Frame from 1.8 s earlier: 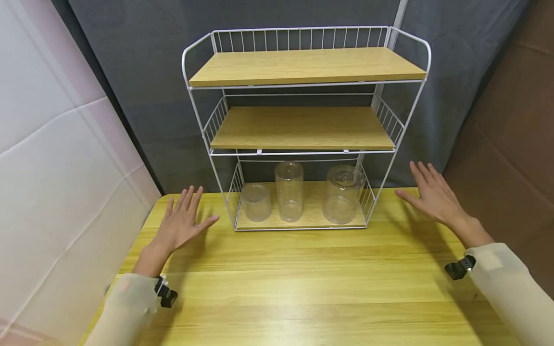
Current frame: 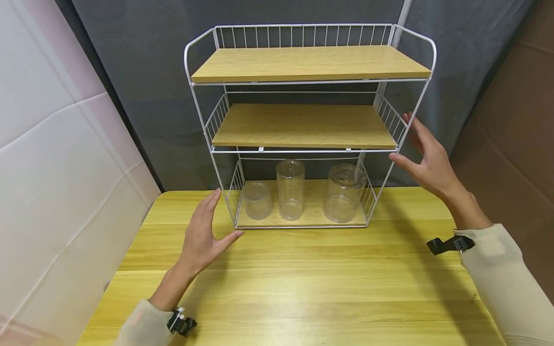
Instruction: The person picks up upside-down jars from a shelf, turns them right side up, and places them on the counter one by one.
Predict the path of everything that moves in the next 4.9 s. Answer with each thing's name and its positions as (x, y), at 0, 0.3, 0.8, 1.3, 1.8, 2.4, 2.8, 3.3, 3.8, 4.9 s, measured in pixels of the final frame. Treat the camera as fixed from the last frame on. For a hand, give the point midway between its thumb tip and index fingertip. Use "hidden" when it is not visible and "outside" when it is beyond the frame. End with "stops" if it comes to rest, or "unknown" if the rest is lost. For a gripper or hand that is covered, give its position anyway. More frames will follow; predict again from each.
short frosted plastic jar: (257, 200) (257, 200) (257, 200) (257, 200) (257, 200) (257, 199) (258, 199) (259, 200) (259, 203) (284, 207)
left hand: (220, 210) (234, 208) (241, 197) (245, 192) (245, 190) (245, 191) (245, 191) (245, 192) (244, 194) (262, 199)
right hand: (384, 136) (381, 131) (373, 131) (370, 134) (372, 135) (370, 136) (371, 136) (370, 136) (372, 134) (344, 188)

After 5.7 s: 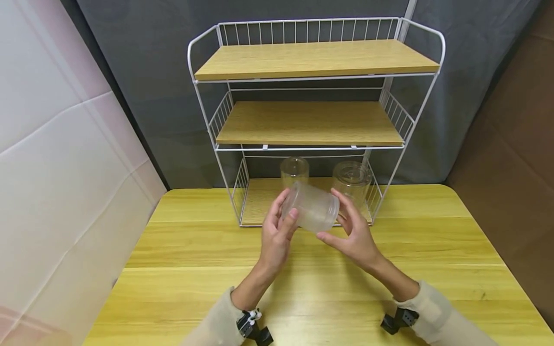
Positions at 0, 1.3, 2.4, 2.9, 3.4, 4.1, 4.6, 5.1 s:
short frosted plastic jar: (310, 208) (339, 223) (379, 228) (394, 231) (411, 233) (418, 233) stops
left hand: (281, 199) (212, 172) (214, 129) (220, 130) stops
right hand: (314, 211) (333, 216) (367, 222) (380, 223) (396, 226) (399, 221) (362, 206) (334, 195)

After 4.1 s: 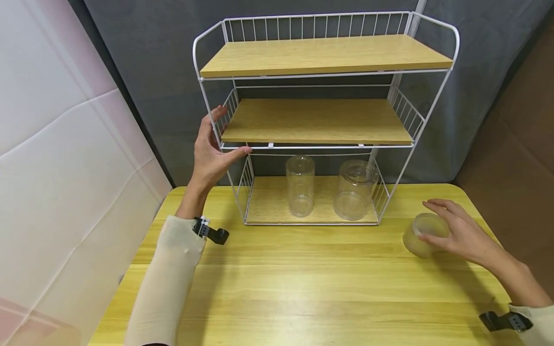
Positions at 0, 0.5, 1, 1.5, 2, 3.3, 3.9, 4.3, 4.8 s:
tall narrow clear jar: (300, 186) (300, 186) (300, 186) (300, 186) (300, 186) (305, 191) (309, 202) (315, 211) (326, 214)
left hand: (227, 131) (228, 132) (227, 132) (227, 131) (227, 131) (227, 132) (228, 131) (228, 130) (201, 129)
right hand: (407, 220) (369, 206) (340, 194) (317, 181) (295, 171) (289, 171) (294, 185) (301, 195) (316, 198)

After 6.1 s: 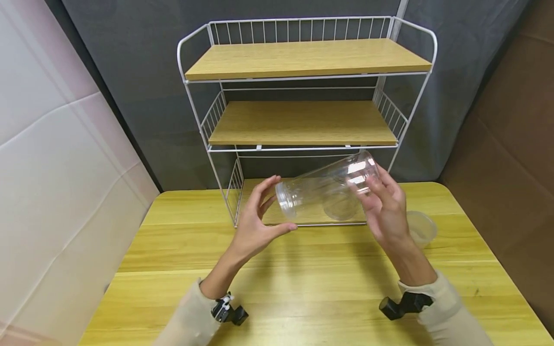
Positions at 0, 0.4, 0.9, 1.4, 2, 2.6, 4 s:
tall narrow clear jar: (326, 186) (324, 191) (311, 197) (281, 201) (261, 215) (239, 229) (220, 233)
left hand: (274, 199) (276, 199) (267, 195) (252, 192) (244, 202) (226, 214) (208, 216)
right hand: (352, 168) (348, 176) (338, 188) (361, 179) (386, 156) (384, 136) (374, 133)

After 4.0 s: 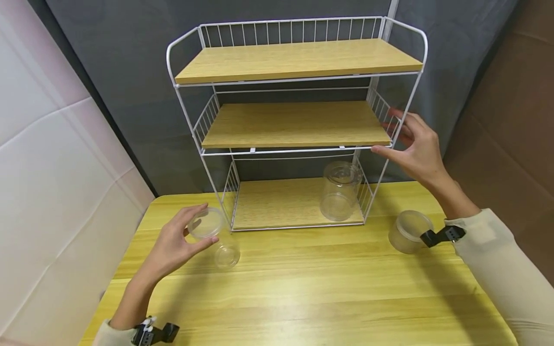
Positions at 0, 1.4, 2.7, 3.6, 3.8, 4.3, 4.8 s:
large wide clear jar: (340, 190) (340, 190) (340, 190) (340, 191) (341, 191) (335, 194) (329, 198)
left hand: (203, 221) (273, 203) (315, 176) (329, 175) (329, 175) (321, 177) (312, 182)

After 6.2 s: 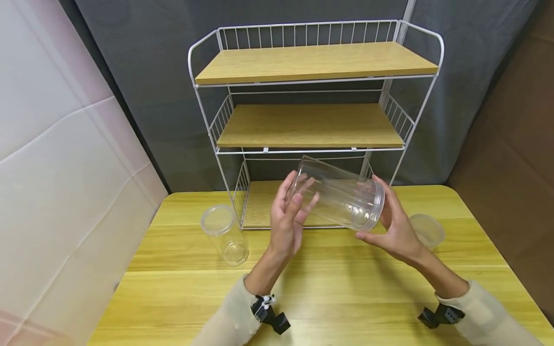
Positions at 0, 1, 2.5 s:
large wide clear jar: (337, 195) (345, 199) (318, 237)
left hand: (285, 182) (303, 211) (295, 238)
right hand: (351, 206) (350, 194) (306, 226)

